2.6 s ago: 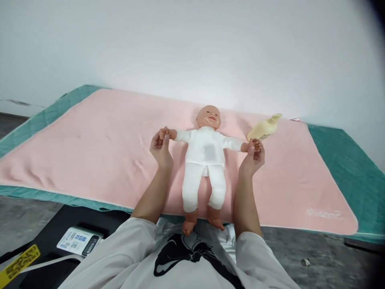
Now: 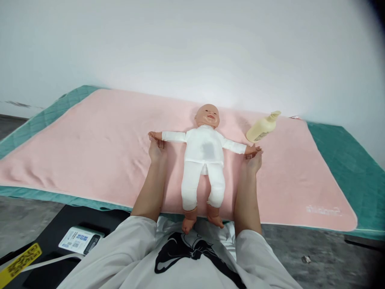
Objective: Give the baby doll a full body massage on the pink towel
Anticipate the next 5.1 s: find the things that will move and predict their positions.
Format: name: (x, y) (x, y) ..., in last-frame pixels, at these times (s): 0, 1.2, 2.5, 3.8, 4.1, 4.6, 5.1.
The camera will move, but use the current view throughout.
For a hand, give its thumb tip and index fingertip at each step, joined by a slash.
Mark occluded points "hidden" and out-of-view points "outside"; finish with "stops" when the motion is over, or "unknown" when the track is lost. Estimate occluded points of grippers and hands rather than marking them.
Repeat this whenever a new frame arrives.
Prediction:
left hand: (149, 135)/(157, 133) (169, 135)/(168, 127) (186, 145)/(184, 135) (149, 135)/(156, 134) (151, 133)/(155, 132) (184, 144)/(180, 134) (199, 158)/(201, 149)
right hand: (262, 150)/(257, 146) (251, 146)/(255, 139) (233, 153)/(238, 145) (255, 149)/(255, 147) (259, 148)/(260, 143) (231, 154)/(237, 146) (215, 163)/(215, 154)

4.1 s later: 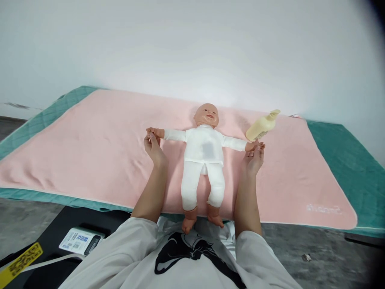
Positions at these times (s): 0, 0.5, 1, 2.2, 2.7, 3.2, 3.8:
left hand: (150, 133)/(154, 132) (183, 144)/(179, 133) (199, 158)/(200, 149) (184, 143)/(181, 133) (149, 133)/(155, 130) (152, 134)/(156, 135) (150, 135)/(154, 135)
right hand: (258, 147)/(260, 142) (231, 153)/(236, 146) (214, 162)/(214, 153) (245, 148)/(245, 141) (262, 151)/(256, 146) (262, 154)/(261, 151) (266, 153)/(262, 152)

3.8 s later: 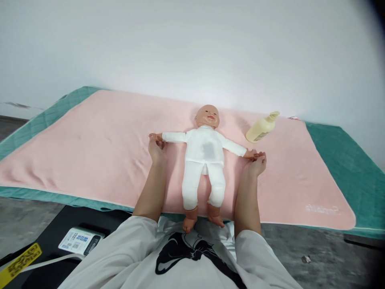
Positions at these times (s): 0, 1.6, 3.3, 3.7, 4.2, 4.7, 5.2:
right hand: (266, 154)/(262, 153) (239, 131)/(251, 120) unknown

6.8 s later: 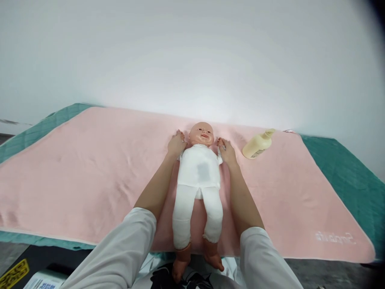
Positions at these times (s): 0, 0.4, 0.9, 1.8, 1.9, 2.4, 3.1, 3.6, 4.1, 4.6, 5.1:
left hand: (185, 145)/(181, 131) (184, 139)/(179, 127) (174, 133)/(168, 123) (165, 185)/(160, 174) (165, 186)/(161, 176) (158, 182)/(154, 170) (177, 134)/(166, 119) (182, 143)/(177, 130) (181, 143)/(177, 130) (181, 138)/(163, 124) (168, 171)/(158, 158)
right hand: (220, 145)/(219, 139) (222, 143)/(223, 136) (234, 144)/(241, 136) (231, 195)/(235, 184) (230, 195)/(234, 185) (239, 190)/(241, 182) (225, 142)/(230, 133) (220, 146)/(220, 141) unknown

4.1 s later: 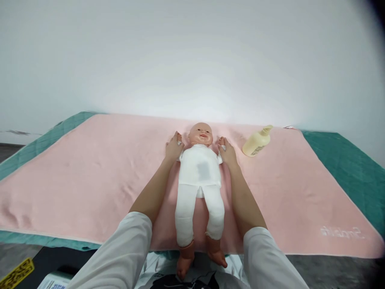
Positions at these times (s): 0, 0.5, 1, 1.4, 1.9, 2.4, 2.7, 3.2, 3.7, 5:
left hand: (181, 144)/(177, 132) (180, 139)/(163, 126) (169, 171)/(159, 159) (169, 187)/(151, 172) (164, 183)/(147, 166) (166, 137)/(156, 129) (184, 140)/(167, 125) (183, 145)/(182, 135) (184, 145)/(183, 135) (161, 171)/(155, 166)

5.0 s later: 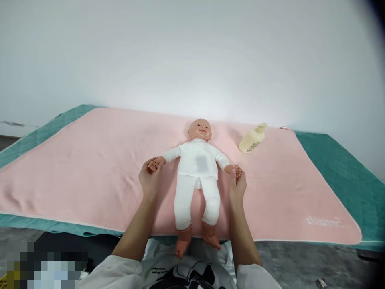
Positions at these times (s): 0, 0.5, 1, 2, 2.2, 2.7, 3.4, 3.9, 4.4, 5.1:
left hand: (162, 162)/(156, 158) (168, 175)/(164, 165) (162, 172)/(153, 159) (186, 138)/(182, 125) (186, 138)/(183, 127) (186, 138)/(181, 125) (176, 131)/(167, 125) (172, 155)/(163, 145) (159, 159)/(155, 157) (144, 161)/(146, 158)
right hand: (235, 171)/(236, 165) (225, 182)/(228, 173) (233, 178)/(238, 172) (215, 142)/(218, 133) (214, 142)/(215, 134) (215, 143)/(219, 133) (229, 143)/(239, 135) (235, 163)/(240, 158) (238, 171)/(246, 167) (246, 170)/(252, 170)

